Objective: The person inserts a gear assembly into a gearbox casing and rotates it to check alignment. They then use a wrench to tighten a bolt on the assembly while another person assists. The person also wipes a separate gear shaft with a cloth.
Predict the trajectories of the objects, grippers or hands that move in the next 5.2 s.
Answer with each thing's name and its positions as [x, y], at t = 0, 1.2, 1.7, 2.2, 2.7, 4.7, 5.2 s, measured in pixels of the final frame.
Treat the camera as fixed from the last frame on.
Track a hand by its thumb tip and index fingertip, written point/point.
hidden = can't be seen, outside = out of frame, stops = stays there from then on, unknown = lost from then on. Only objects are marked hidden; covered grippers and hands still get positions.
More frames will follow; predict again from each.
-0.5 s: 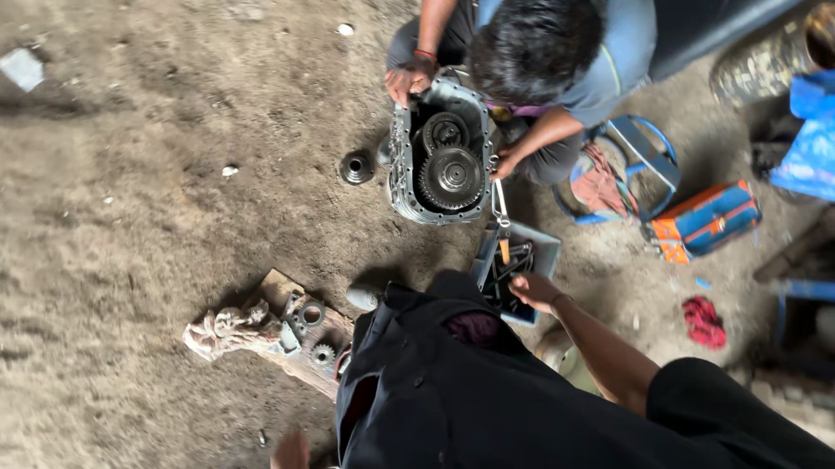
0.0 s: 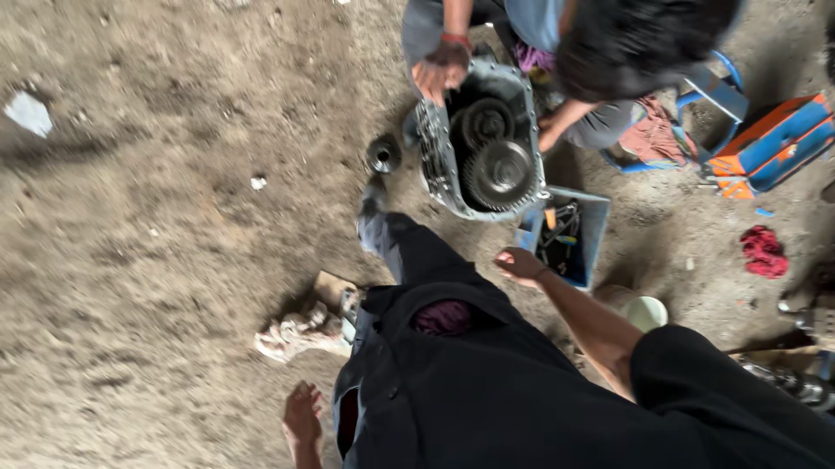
left hand: [301, 381]/[303, 372] [142, 5]/[147, 10] [170, 37]/[175, 31] [271, 31]/[281, 39] [270, 86]/[263, 89] unknown
right hand: [493, 260]/[496, 260] [283, 319]/[279, 324] [313, 308]/[313, 312] [307, 316]/[307, 317] [365, 331]/[362, 333] [124, 276]/[125, 274] [243, 263]/[239, 263]

